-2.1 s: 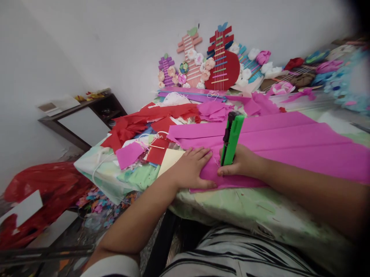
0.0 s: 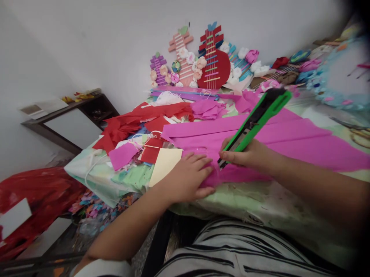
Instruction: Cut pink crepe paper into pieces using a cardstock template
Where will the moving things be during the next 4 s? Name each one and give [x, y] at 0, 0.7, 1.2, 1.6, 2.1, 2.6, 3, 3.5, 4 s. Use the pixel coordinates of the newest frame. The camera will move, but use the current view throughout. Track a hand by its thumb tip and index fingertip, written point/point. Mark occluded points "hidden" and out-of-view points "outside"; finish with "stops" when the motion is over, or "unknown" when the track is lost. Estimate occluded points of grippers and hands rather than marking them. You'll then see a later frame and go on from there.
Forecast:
green utility knife: [254, 125] [250, 129] [255, 118] [269, 147] stops
gold-handled scissors: [356, 131] [356, 131] [356, 131] [356, 131] [364, 133] outside [322, 113] [269, 199] [244, 192]
left hand: [214, 191]/[215, 169] [218, 184]/[216, 182] [212, 166]/[213, 170] [214, 167]/[216, 165] [216, 174]/[216, 178] [214, 172]/[217, 173] [212, 163]/[212, 167] [210, 157]/[206, 162] [209, 157]/[205, 163]
right hand: [218, 156]/[223, 157] [221, 149]/[230, 156] [258, 136]/[270, 140] [277, 139]/[298, 145] [352, 137]/outside outside [338, 102]/[328, 86] [275, 187]/[269, 212] [245, 173]/[241, 199]

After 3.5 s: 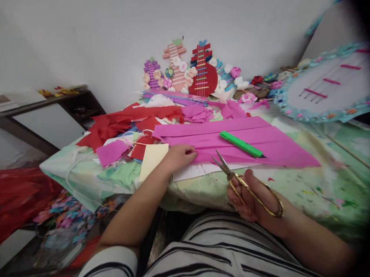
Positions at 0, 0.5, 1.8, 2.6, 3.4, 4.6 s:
gold-handled scissors: [240, 183] [222, 179] [218, 172] [227, 165] [214, 138] [212, 138]
small pink crepe paper piece: hidden hidden hidden hidden [184, 148] [181, 130]
left hand: [196, 154]/[193, 159] [196, 153]/[192, 159] [199, 152]/[197, 158] [197, 151]/[195, 155] [181, 148]/[180, 149] [181, 115]/[181, 120]
right hand: [243, 172]/[239, 193] [222, 163]/[219, 185] [215, 156]/[207, 173] [224, 150]/[214, 164] [207, 141]/[215, 140] [209, 144]/[214, 141]

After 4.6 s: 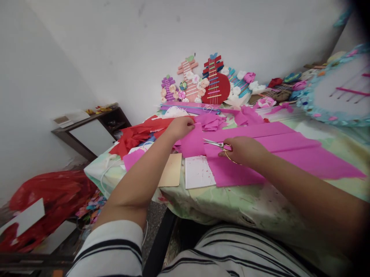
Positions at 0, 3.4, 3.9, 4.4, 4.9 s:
gold-handled scissors: [224, 147] hidden hidden [208, 131] [221, 149]
left hand: [192, 126]/[193, 129] [188, 163]/[189, 160] [193, 153]/[180, 134] [192, 148]/[192, 145] [189, 143]/[188, 139]

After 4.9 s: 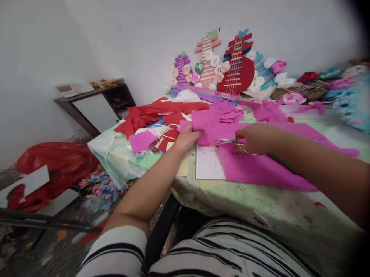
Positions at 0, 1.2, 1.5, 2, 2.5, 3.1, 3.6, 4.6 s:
gold-handled scissors: [240, 143] [228, 141] [221, 143] [215, 145] [216, 144] [265, 123] [308, 126] outside
small pink crepe paper piece: [208, 126] [202, 124] [201, 124] [201, 123] [200, 120] [213, 132] [255, 118] outside
right hand: [234, 150]/[242, 143] [223, 149]/[231, 142] [215, 151]/[227, 145] [208, 153]/[218, 147] [210, 154]/[221, 149] [249, 122]/[250, 129] unknown

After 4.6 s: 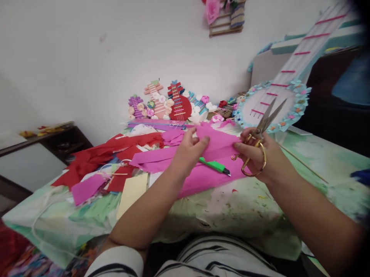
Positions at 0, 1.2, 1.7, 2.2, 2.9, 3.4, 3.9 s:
gold-handled scissors: [258, 135] [238, 148] [236, 148] [234, 147] [235, 152] [239, 153] [242, 155]
small pink crepe paper piece: [217, 145] [193, 163] [193, 158] [195, 164] [209, 170] [218, 179] [218, 179]
left hand: [210, 140]/[202, 130] [189, 150]/[189, 158] [195, 155]/[193, 164] [198, 157]/[197, 164] [212, 165]/[213, 170] [217, 170]/[216, 176] [214, 169]/[213, 172]
right hand: [234, 146]/[243, 138] [231, 157]/[236, 144] [238, 150]/[235, 141] [238, 150]/[236, 144] [238, 154]/[234, 145] [242, 153]/[242, 148] [245, 155]/[243, 148]

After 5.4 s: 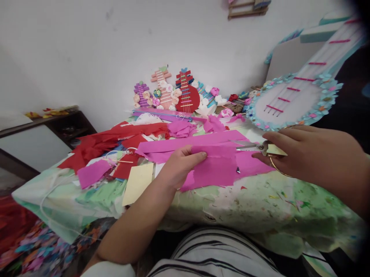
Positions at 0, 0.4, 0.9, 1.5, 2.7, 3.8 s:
gold-handled scissors: [261, 147] [254, 151] [243, 155] [236, 156] [233, 151] [232, 153]
small pink crepe paper piece: [214, 165] [213, 169] [209, 169] [214, 169] [220, 177] [212, 173]
left hand: [209, 154]/[207, 154] [208, 156]/[206, 156] [203, 159]/[203, 159] [207, 163]/[208, 161] [210, 165]/[207, 169] [210, 161]/[210, 162]

